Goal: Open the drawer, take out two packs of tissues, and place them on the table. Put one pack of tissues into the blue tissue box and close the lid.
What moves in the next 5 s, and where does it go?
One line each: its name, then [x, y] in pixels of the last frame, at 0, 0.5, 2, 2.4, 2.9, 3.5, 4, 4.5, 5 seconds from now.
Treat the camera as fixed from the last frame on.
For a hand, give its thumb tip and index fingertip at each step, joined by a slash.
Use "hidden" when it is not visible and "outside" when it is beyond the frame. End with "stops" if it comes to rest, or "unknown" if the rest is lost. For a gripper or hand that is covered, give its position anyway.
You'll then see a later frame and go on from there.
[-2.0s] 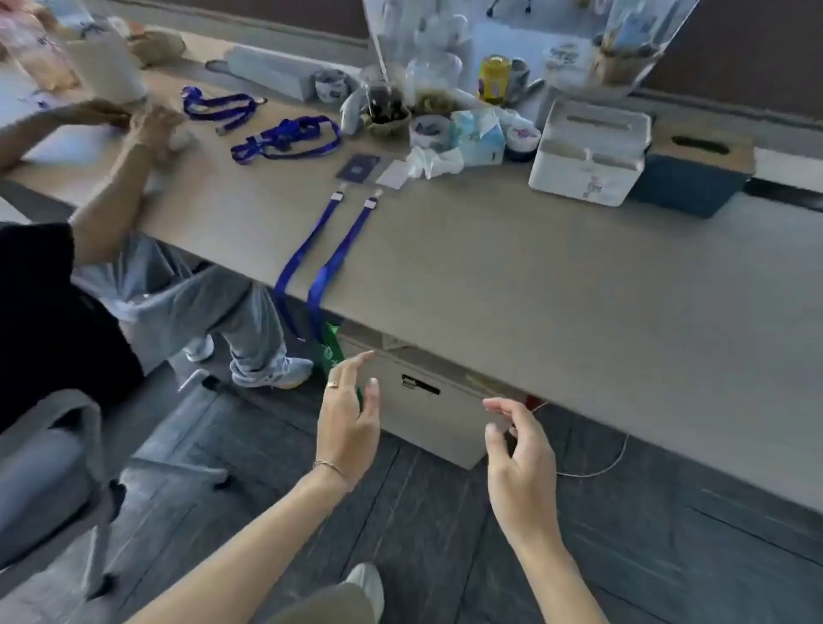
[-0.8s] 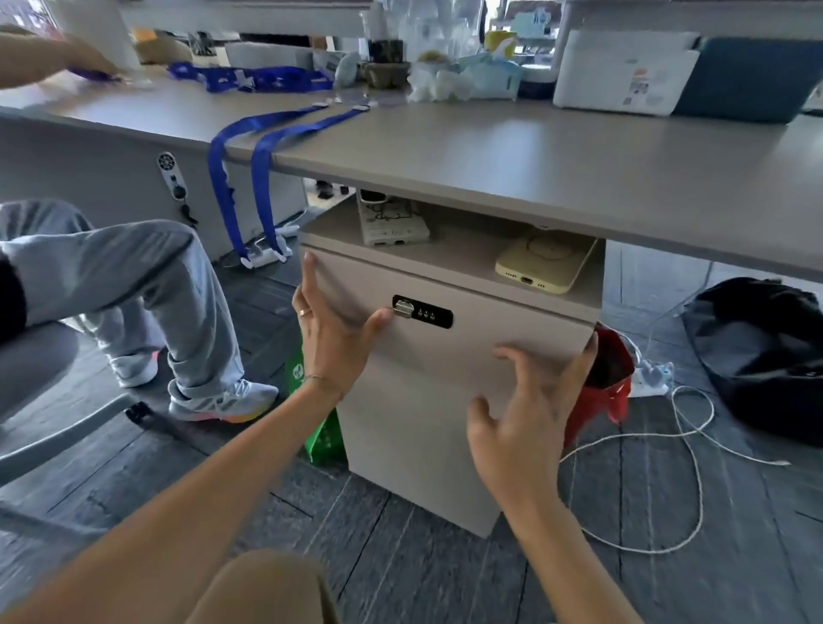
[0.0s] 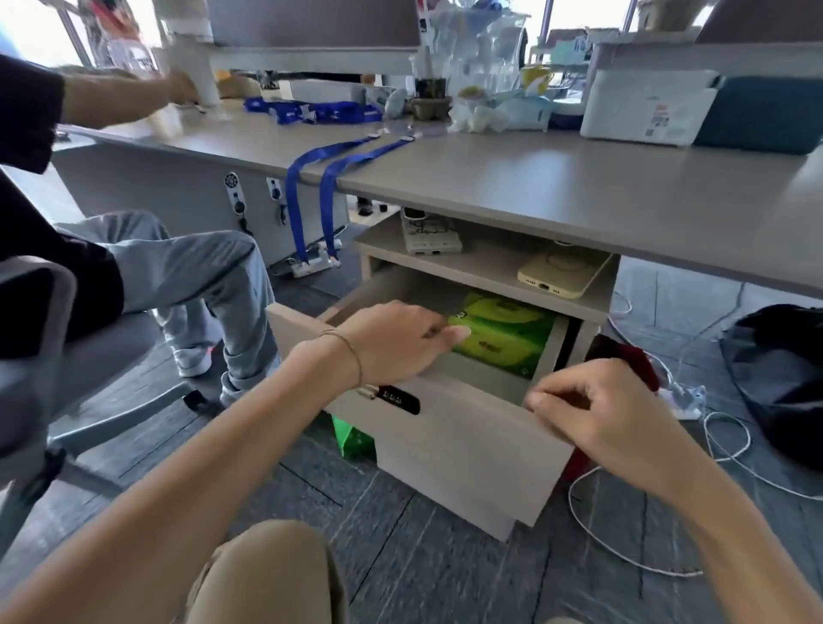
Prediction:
grey drawer with combination lock: [418, 392] [387, 421] [389, 444] stops
green tissue pack: [495, 345] [495, 345] [602, 368] [543, 361] [534, 302] outside outside [733, 42] [674, 114]
green tissue pack: [505, 313] [505, 313] [500, 355] [438, 394] [424, 344] outside [608, 31] [573, 146] [586, 126]
left hand: [468, 325]/[434, 354] [427, 424]/[432, 399] [497, 380]/[514, 314] [432, 430]/[452, 345] [415, 400]/[432, 297] outside [612, 37]/outside [601, 137]/[561, 98] [635, 84]/[575, 64]
right hand: [526, 396]/[523, 424] [502, 357]/[496, 342] [588, 414]/[601, 280] [540, 405]/[546, 279] [536, 366]/[543, 252] outside outside [757, 72]/[733, 39] [698, 145]/[672, 110]

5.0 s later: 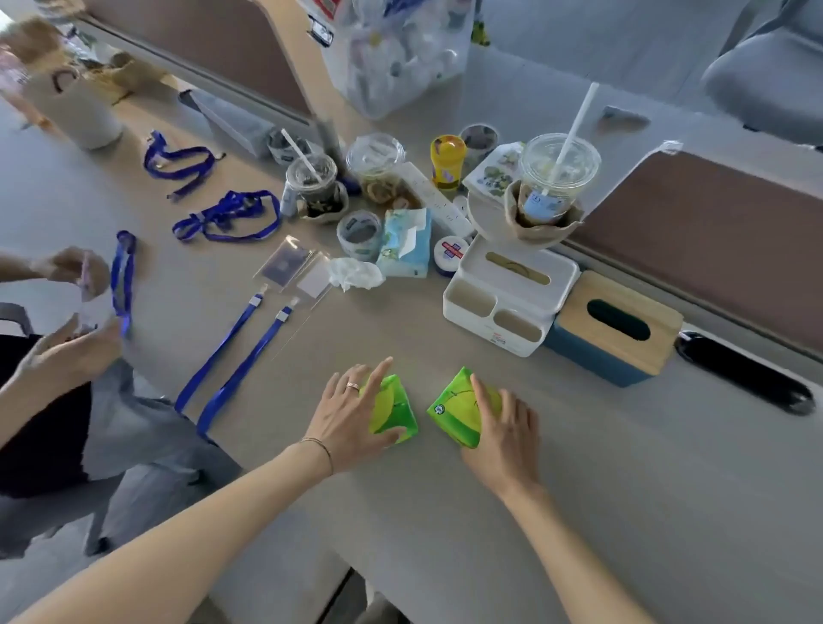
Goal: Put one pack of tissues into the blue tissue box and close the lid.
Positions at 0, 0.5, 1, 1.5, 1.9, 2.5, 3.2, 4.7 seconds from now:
green tissue pack: [463, 409] [488, 425] stops
green tissue pack: [390, 410] [364, 413] stops
blue tissue box: [607, 347] [607, 347] [615, 368] [676, 545] [722, 568] [733, 570] stops
wooden slotted lid: [619, 320] [619, 320] [639, 349] [705, 529] [727, 557] [726, 555] outside outside
left hand: [405, 428]/[386, 354] [526, 379]/[531, 324] [547, 382]/[567, 326] [613, 539]/[648, 429] [667, 596]/[685, 459] [663, 599]/[713, 480] outside outside
right hand: [465, 451]/[479, 380] [596, 369]/[609, 321] [608, 393]/[620, 357] [683, 573]/[685, 519] [689, 595]/[696, 554] [686, 587]/[698, 573] outside outside

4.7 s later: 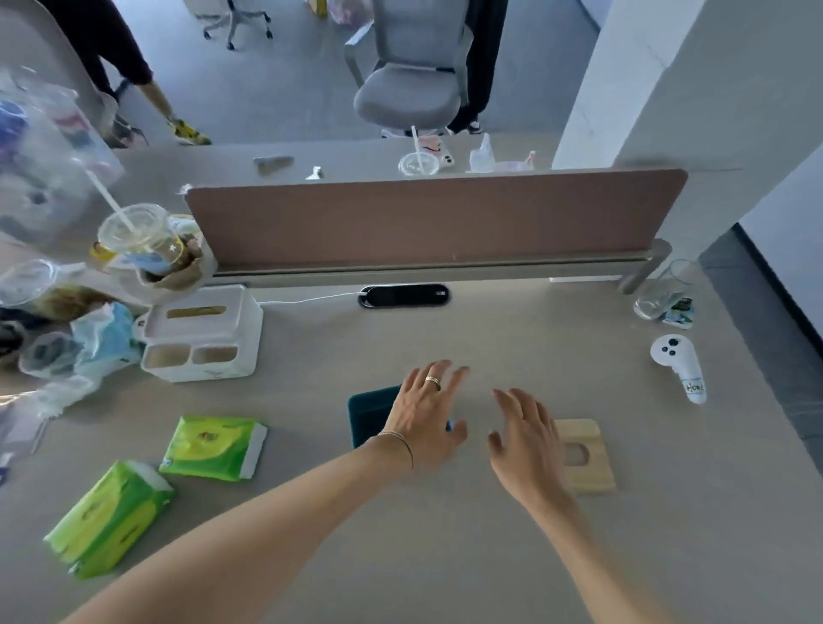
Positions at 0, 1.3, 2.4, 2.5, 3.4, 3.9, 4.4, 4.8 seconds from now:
green tissue pack: [213, 448] [219, 446] [385, 420] [400, 423] [400, 441] [398, 418] stops
wooden slotted lid: [572, 455] [572, 455] [572, 455] [572, 455] [572, 455] [572, 455] [553, 456] [554, 453]
left hand: [465, 418]/[466, 366] [175, 476]/[202, 407] [361, 459]/[355, 383] [379, 463]/[371, 385] [387, 469]/[382, 408] [406, 448]/[407, 399] [522, 467]/[519, 425] [552, 461]/[533, 420]
right hand: [494, 438]/[498, 395] [227, 478]/[224, 416] [415, 449]/[381, 381] [431, 450]/[397, 383] [426, 472]/[398, 412] [432, 444]/[425, 406] [577, 471]/[580, 431] [581, 464]/[587, 429]

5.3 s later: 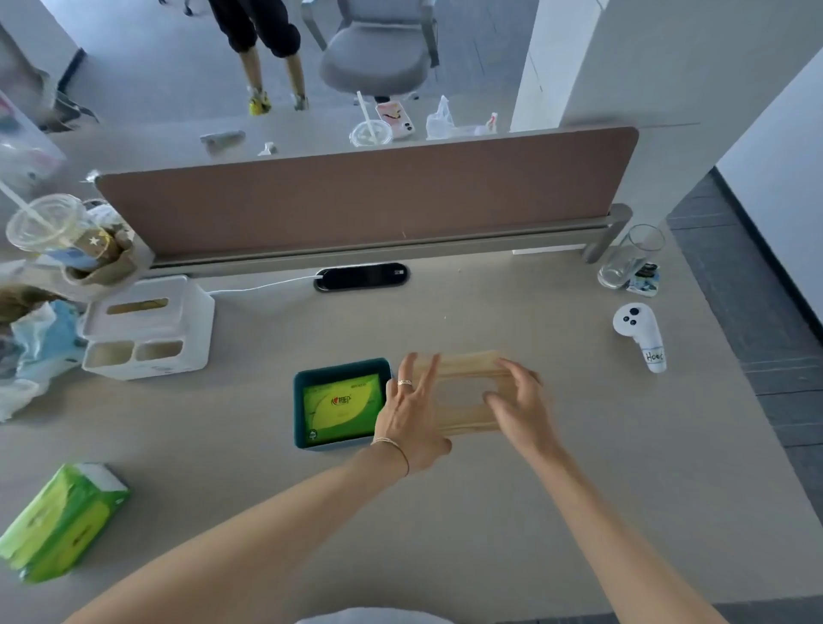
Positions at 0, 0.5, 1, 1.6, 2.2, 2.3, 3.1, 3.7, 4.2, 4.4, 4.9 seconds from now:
green tissue pack: [343, 408] [343, 408] [343, 408] [343, 408] [343, 408] [343, 408] [418, 354] [540, 296] [555, 271] stops
blue tissue box: [345, 404] [345, 404] [345, 404] [345, 404] [345, 404] [345, 410] [419, 367] [536, 308] [552, 283] [553, 282] [547, 288]
wooden slotted lid: [460, 391] [370, 394] [349, 403] [350, 401] [350, 401] [349, 401] [420, 355] [538, 298] [556, 270] stops
left hand: [442, 441]/[436, 349] [334, 443]/[333, 349] [307, 445]/[308, 362] [314, 448]/[311, 370] [321, 447]/[318, 369] [319, 446]/[316, 369] [408, 392]/[393, 326] [525, 326]/[519, 274] [550, 302]/[536, 251] [546, 306]/[536, 252] [405, 321]/[391, 276]
right hand: [486, 398]/[496, 365] [399, 406]/[396, 370] [380, 419]/[372, 382] [377, 426]/[380, 372] [377, 419]/[369, 363] [376, 417]/[369, 363] [430, 399]/[450, 329] [554, 333]/[569, 278] [570, 316]/[582, 258] [567, 317]/[582, 258] [444, 325]/[445, 271]

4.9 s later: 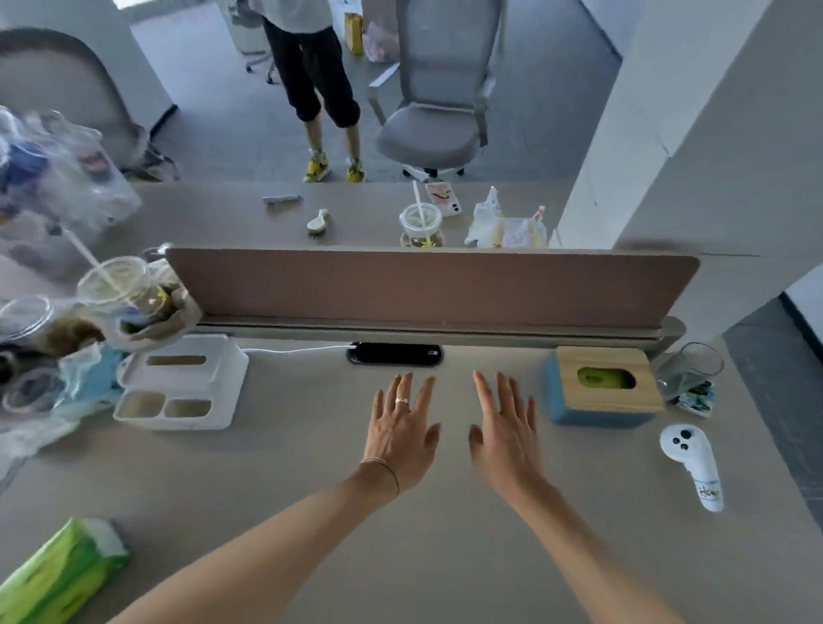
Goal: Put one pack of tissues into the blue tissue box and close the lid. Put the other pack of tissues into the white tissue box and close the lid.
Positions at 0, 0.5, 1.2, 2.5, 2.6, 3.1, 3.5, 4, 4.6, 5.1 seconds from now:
white tissue box: [183, 390] [183, 390] [222, 392] [290, 460] [311, 472] [325, 494] [334, 490] stops
white slotted lid: [174, 372] [174, 372] [171, 377] [275, 448] [300, 460] [325, 481] [332, 478] [330, 480] [326, 486] [334, 481]
left hand: [436, 419]/[427, 370] [241, 443]/[219, 393] [127, 415]/[113, 374] [222, 506]/[242, 433] [247, 516]/[266, 443] [285, 534]/[304, 497] [290, 538]/[311, 531] [273, 570]/[291, 558] [288, 530]/[292, 510] [305, 504]/[310, 463]
right hand: [476, 428]/[483, 371] [295, 450]/[280, 390] [203, 411]/[224, 367] [330, 492]/[312, 431] [355, 505]/[337, 442] [374, 519]/[368, 479] [374, 552]/[356, 540] [378, 572]/[353, 555] [357, 525]/[355, 520] [351, 525]/[356, 471]

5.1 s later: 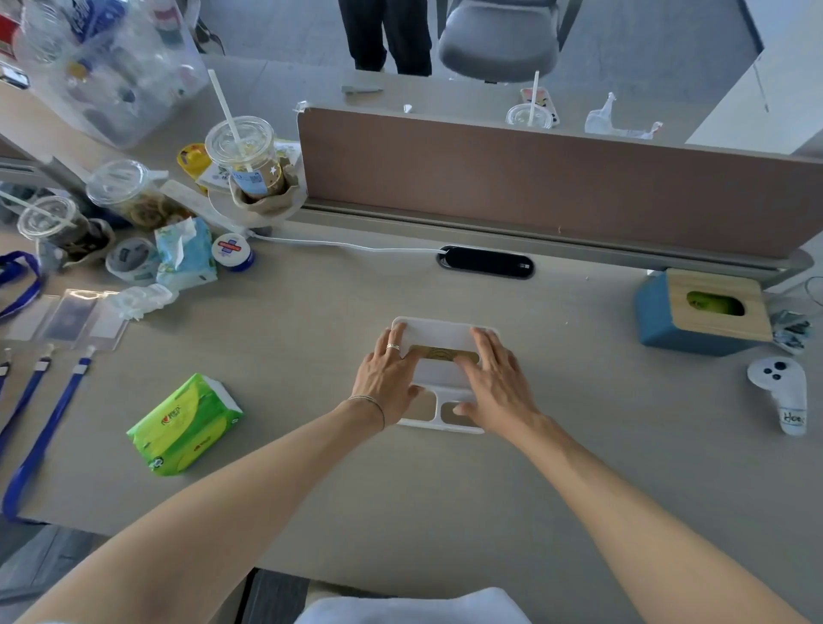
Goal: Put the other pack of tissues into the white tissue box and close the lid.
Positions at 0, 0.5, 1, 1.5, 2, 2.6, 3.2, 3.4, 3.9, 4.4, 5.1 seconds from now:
green tissue pack: [184, 423] [184, 423] [184, 423] [184, 423] [184, 423] [184, 423] [197, 418] [196, 423] [230, 384] [384, 343] [445, 356]
white slotted lid: [444, 368] [512, 360] [602, 393] [597, 398] [603, 394] stops
left hand: [418, 384]/[422, 349] [492, 371]/[490, 339] [574, 394]/[579, 369] [577, 398]/[582, 369] [557, 375]/[554, 327] [322, 374]/[306, 328] [183, 466]/[152, 402] [164, 468]/[154, 405] [185, 426]/[188, 356] [334, 369]/[366, 303] [410, 372]/[440, 319]
right hand: [458, 408]/[462, 362] [541, 403]/[537, 361] [635, 430]/[627, 401] [621, 430]/[621, 387] [580, 381]/[595, 337] [365, 376]/[359, 325] [209, 426]/[168, 385] [218, 423]/[168, 393] [247, 399]/[210, 354] [400, 375]/[385, 309] [464, 383]/[457, 325]

